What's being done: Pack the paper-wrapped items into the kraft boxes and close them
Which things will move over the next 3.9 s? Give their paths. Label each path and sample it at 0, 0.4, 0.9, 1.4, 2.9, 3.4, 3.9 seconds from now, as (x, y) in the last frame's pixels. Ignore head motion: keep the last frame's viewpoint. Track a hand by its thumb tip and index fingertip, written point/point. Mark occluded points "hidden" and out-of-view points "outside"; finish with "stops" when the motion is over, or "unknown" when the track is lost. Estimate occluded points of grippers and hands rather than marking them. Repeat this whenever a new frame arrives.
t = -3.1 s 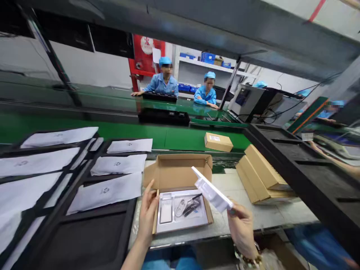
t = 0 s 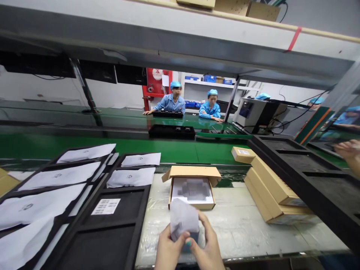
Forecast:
kraft cardboard box: (192, 189) (192, 189) (192, 189) (191, 188) (195, 178) (199, 194) (196, 184)
white paper-wrapped item: (184, 224) (187, 228) (189, 240) (189, 190) (197, 189) hidden hidden
left hand: (189, 229)/(186, 230) (179, 224)/(178, 243) (179, 221)/(177, 230) (187, 203)/(178, 190) unknown
right hand: (193, 239)/(196, 215) (197, 228)/(199, 242) (190, 247)/(190, 229) (197, 195)/(187, 186) (212, 185)/(212, 174) (212, 226)/(214, 193) (215, 176)/(215, 181)

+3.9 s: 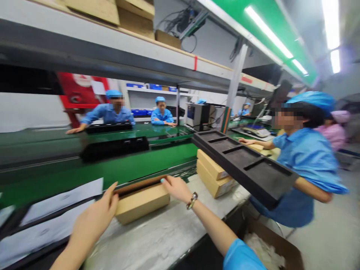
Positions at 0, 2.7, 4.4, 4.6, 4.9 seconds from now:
kraft cardboard box: (143, 200) hidden (157, 164) stops
left hand: (117, 196)/(116, 186) (133, 237)/(132, 209) unknown

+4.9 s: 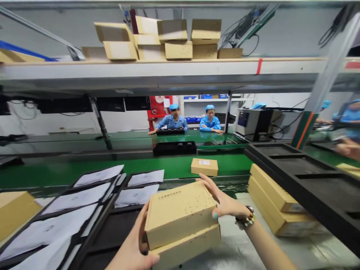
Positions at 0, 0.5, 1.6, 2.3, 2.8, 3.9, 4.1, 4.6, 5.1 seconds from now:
kraft cardboard box: (186, 243) (181, 199) (185, 227) (185, 225) (187, 212) (187, 209) (188, 211) (194, 203) (193, 194)
kraft cardboard box: (181, 211) (235, 201) (238, 196) stops
white molded insert tray: hidden hidden hidden (188, 229) (188, 226) (190, 224) (189, 225) (192, 207) (193, 197)
left hand: (157, 257)/(150, 203) (169, 210)/(162, 186) (171, 241)/(162, 225) (173, 246)/(166, 237) (170, 213)/(167, 202) (166, 214)/(168, 204) (166, 213)/(168, 203) (134, 198)/(135, 189) (136, 200)/(136, 193)
right hand: (215, 222)/(202, 177) (241, 213)/(250, 203) (201, 247)/(189, 239) (199, 193)/(193, 193) (190, 245)/(183, 228) (198, 241)/(191, 242) (196, 243)/(188, 241) (198, 222)/(188, 217) (201, 212)/(189, 206)

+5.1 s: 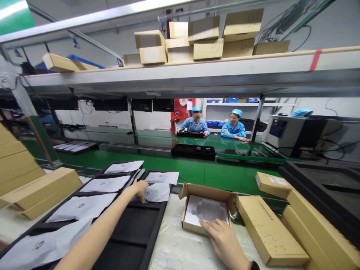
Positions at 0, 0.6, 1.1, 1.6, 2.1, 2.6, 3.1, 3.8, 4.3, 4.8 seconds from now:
kraft cardboard box: (207, 208) (205, 211) (205, 211) (205, 211) (205, 211) (205, 211) (206, 211) (204, 214) (207, 222) (208, 222)
white molded insert tray: (206, 211) (203, 219) (203, 219) (203, 219) (203, 219) (203, 219) (203, 219) (203, 219) (203, 219) hidden
white paper-wrapped item: (156, 192) outside outside (197, 257) (200, 254) (203, 250) (205, 234) (208, 219) (208, 219) hidden
left hand: (149, 198)/(150, 191) (181, 263)/(188, 255) (187, 265)/(190, 260) (198, 258)/(198, 251) (192, 252)/outside (187, 220)/(184, 210) (201, 228)/(190, 206) (186, 191)/(178, 179) (186, 216)/(188, 200) (184, 228)/(188, 211)
right hand: (214, 232)/(200, 221) outside/(203, 242) outside (206, 263)/(213, 244) outside/(211, 263) (216, 262)/(210, 242) unknown

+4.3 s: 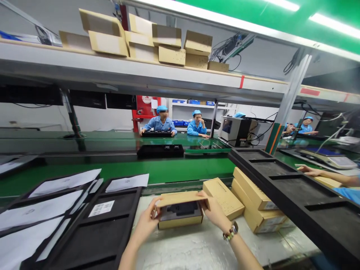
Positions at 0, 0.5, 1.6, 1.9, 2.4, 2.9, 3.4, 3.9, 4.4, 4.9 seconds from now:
kraft cardboard box: (181, 209) (182, 209) (177, 194) (176, 205) (173, 221) (174, 216) (172, 192) (177, 164) (181, 170) (181, 170)
kraft cardboard box: (224, 197) (224, 197) (224, 197) (224, 197) (224, 197) (224, 197) (224, 197) (224, 197) (205, 208) (182, 244)
white barcode label: (101, 208) (101, 208) (101, 208) (101, 208) (102, 210) (132, 187) (164, 186) (176, 169) stops
left hand: (161, 212)/(162, 198) (160, 224)/(163, 207) (162, 190)/(164, 182) (163, 236)/(165, 212) (111, 197)/(109, 197) (139, 191)/(140, 187) (154, 195)/(156, 185) unknown
right hand: (203, 202)/(196, 196) (203, 214)/(197, 203) (198, 183)/(194, 180) (202, 216)/(200, 205) (193, 236)/(187, 227) (189, 235)/(182, 225) (181, 206)/(172, 196) (183, 182)/(185, 166) (202, 199)/(200, 198) outside/(185, 221)

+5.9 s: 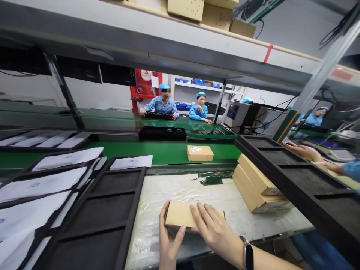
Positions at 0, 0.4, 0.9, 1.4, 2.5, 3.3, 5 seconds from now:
kraft cardboard box: (191, 218) (190, 219) (191, 247) (192, 204) (193, 194) (194, 193) (192, 180)
white molded insert tray: hidden hidden hidden (186, 218) (192, 205) (208, 184) (190, 182)
left hand: (182, 224)/(168, 205) (178, 220)/(167, 207) (172, 243)/(163, 225) (175, 213)/(162, 207) (173, 185)/(175, 179) (175, 186)/(175, 180) unknown
right hand: (194, 228)/(192, 208) (194, 229)/(192, 210) outside/(189, 237) (206, 210)/(195, 204) (203, 213)/(196, 211) (218, 206)/(218, 200) (196, 197)/(184, 190)

